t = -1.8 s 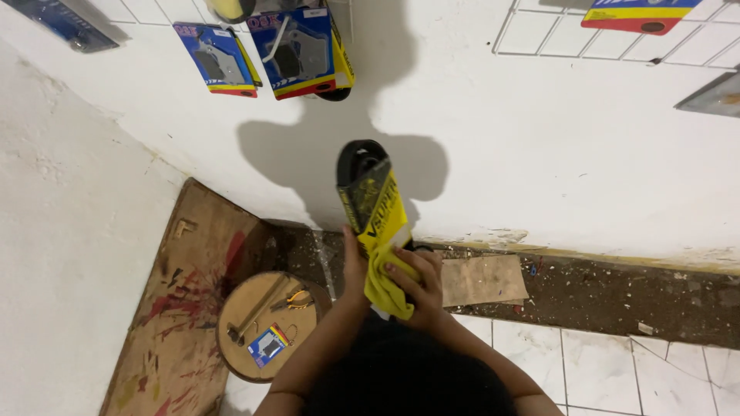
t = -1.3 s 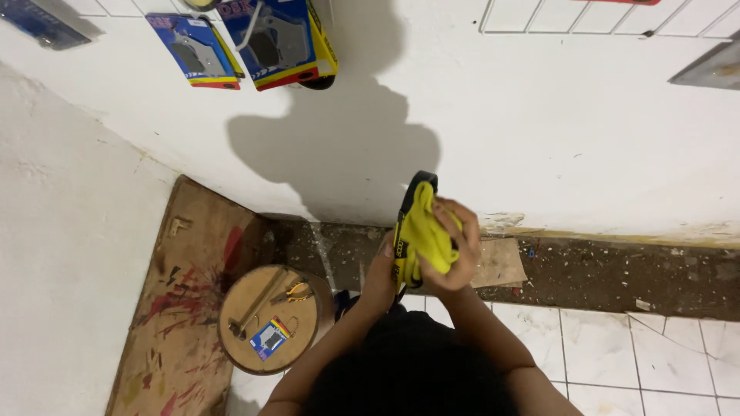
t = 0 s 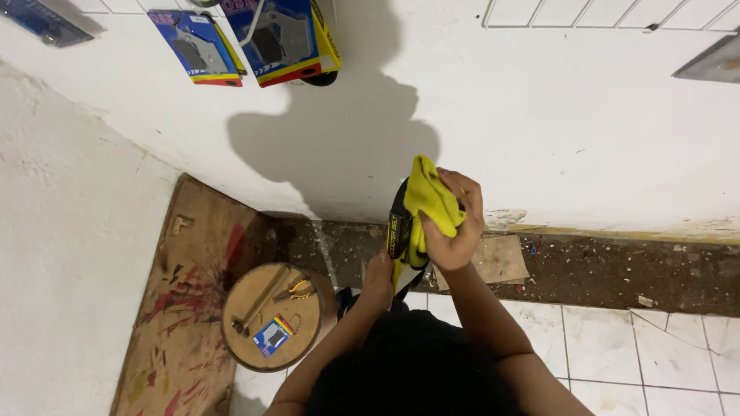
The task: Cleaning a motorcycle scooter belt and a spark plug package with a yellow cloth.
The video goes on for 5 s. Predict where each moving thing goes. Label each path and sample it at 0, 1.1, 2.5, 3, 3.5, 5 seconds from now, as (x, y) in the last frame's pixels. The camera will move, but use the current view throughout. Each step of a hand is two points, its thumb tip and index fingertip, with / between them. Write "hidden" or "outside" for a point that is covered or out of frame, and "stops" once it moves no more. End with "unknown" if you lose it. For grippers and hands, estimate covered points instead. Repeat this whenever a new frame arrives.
scooter belt in yellow and black sleeve: (401, 231) (348, 207) (368, 208) (390, 228) (363, 211) (355, 203)
yellow cloth: (432, 203) (399, 258) (385, 262) (413, 232) (391, 260) (401, 255)
left hand: (382, 252)/(408, 249) (308, 218)/(354, 198) (346, 239)/(369, 229) (370, 251)/(389, 240) (335, 229)/(363, 225) (321, 215)/(358, 210)
right hand: (422, 201)/(439, 173) (390, 267)/(395, 240) (374, 261)/(382, 239) (403, 233)/(415, 204) (383, 258)/(389, 237) (390, 257)/(394, 234)

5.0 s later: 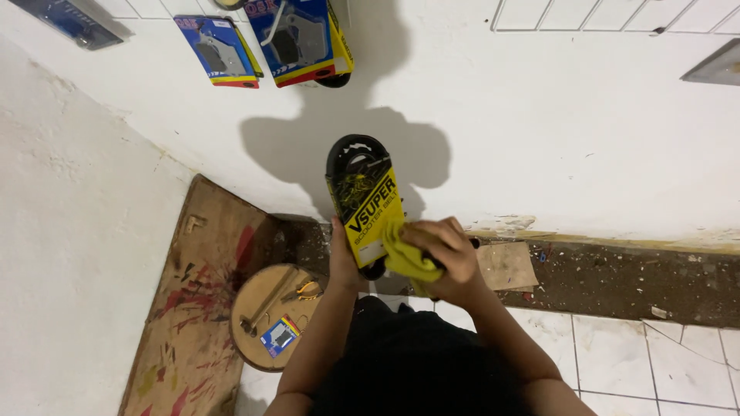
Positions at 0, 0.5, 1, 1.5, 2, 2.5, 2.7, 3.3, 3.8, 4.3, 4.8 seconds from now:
scooter belt in yellow and black sleeve: (365, 205) (399, 228) (369, 210) (398, 226) (378, 211) (397, 229) (364, 202) (420, 233) (402, 211) (416, 229) (402, 222)
yellow cloth: (409, 257) (446, 215) (426, 265) (435, 227) (415, 257) (434, 224) (403, 261) (473, 210) (407, 265) (462, 204) (448, 210)
left hand: (331, 216)/(368, 212) (369, 236)/(392, 239) (347, 225)/(365, 222) (368, 241)/(389, 225) (346, 224)/(380, 222) (379, 246)/(390, 226) (336, 222)/(368, 213) (408, 257)/(410, 231) (383, 242)/(389, 219) (394, 253)/(401, 231) (377, 244)/(384, 223)
right hand: (399, 259)/(403, 235) (434, 215)/(445, 188) (418, 270)/(417, 245) (423, 227)/(431, 201) (403, 259)/(412, 235) (425, 223)/(439, 194) (391, 264)/(400, 238) (465, 201)/(481, 177) (399, 274)/(401, 246) (454, 197)/(470, 171) (444, 206)/(449, 185)

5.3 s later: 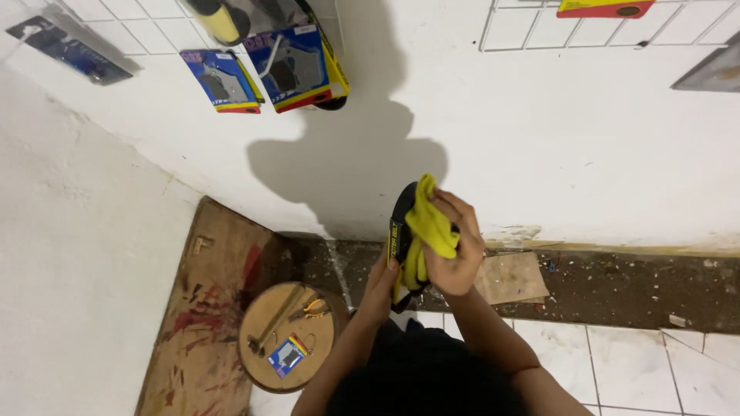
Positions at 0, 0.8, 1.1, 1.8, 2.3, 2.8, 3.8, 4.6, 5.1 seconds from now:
scooter belt in yellow and black sleeve: (401, 244) (398, 246) (402, 249) (385, 236) (359, 227) (398, 248) (404, 234) (379, 223) (396, 245)
yellow cloth: (430, 225) (425, 225) (438, 216) (417, 250) (409, 269) (426, 236) (410, 259) (403, 293) (416, 247)
left hand: (391, 265)/(392, 239) (376, 255)/(403, 249) (377, 254)/(399, 244) (351, 248)/(385, 243) (326, 239)/(365, 232) (370, 248)/(398, 251) (378, 242)/(403, 242) (354, 239)/(382, 236) (374, 255)/(398, 253)
right hand: (420, 220)/(429, 202) (420, 218)/(427, 191) (433, 209)/(445, 186) (411, 248)/(423, 224) (401, 266)/(401, 242) (419, 238)/(422, 214) (407, 266)/(404, 237) (399, 299)/(387, 279) (410, 248)/(411, 219)

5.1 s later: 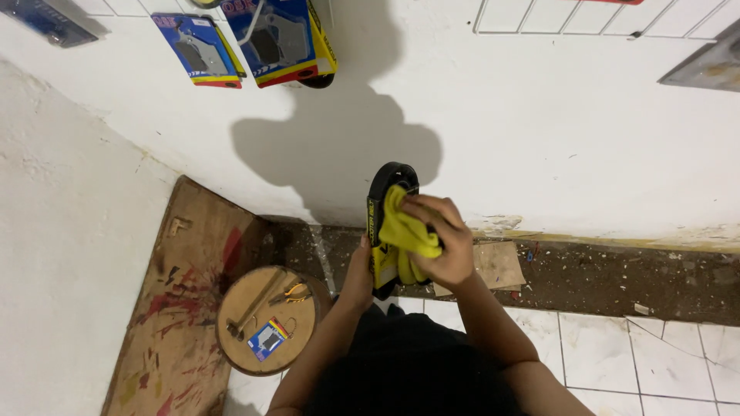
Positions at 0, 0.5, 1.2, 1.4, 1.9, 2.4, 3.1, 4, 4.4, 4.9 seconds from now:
scooter belt in yellow and black sleeve: (384, 229) (352, 203) (383, 200) (380, 217) (380, 219) (373, 219) (377, 224) (366, 210) (347, 204) (342, 208)
yellow cloth: (406, 231) (402, 252) (385, 243) (404, 222) (402, 229) (410, 228) (415, 231) (377, 282) (374, 298) (400, 258)
left hand: (362, 238)/(386, 237) (320, 221)/(352, 216) (355, 232)/(376, 221) (361, 235)/(382, 219) (364, 239)/(377, 215) (344, 234)/(364, 226) (349, 234)/(368, 235) (335, 228)/(359, 225) (315, 229)/(346, 220) (308, 230)/(348, 211)
right hand: (400, 232)/(402, 203) (395, 254)/(396, 228) (383, 247)/(380, 217) (399, 216)/(400, 188) (392, 225)/(400, 197) (402, 223)/(410, 197) (411, 232)/(417, 203) (369, 293)/(366, 261) (366, 304)/(364, 277) (393, 258)/(399, 230)

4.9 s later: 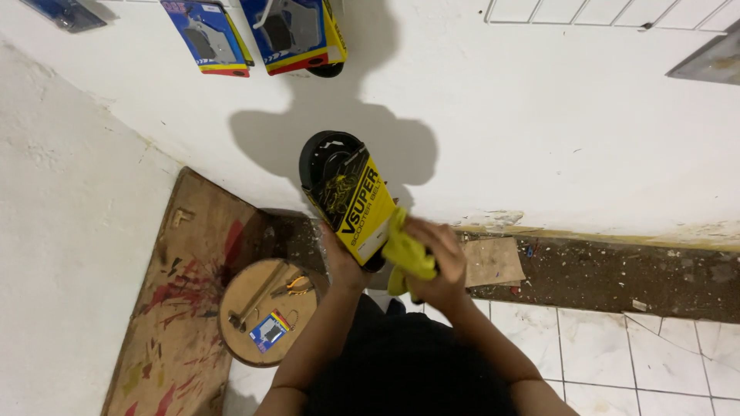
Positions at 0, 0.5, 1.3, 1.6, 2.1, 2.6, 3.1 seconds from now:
yellow cloth: (407, 251) (391, 277) (410, 236) (383, 285) (404, 234) (385, 273) (429, 229)
left hand: (314, 222)/(354, 204) (304, 224)/(338, 206) (313, 214)/(347, 197) (321, 216)/(339, 197) (323, 217)/(348, 202) (323, 216)/(347, 202) (315, 201)/(362, 186)
right hand: (400, 250)/(407, 222) (386, 286)/(386, 252) (406, 229)/(411, 211) (371, 293)/(371, 268) (398, 229)/(406, 209) (380, 277)/(378, 257) (429, 217)/(432, 202)

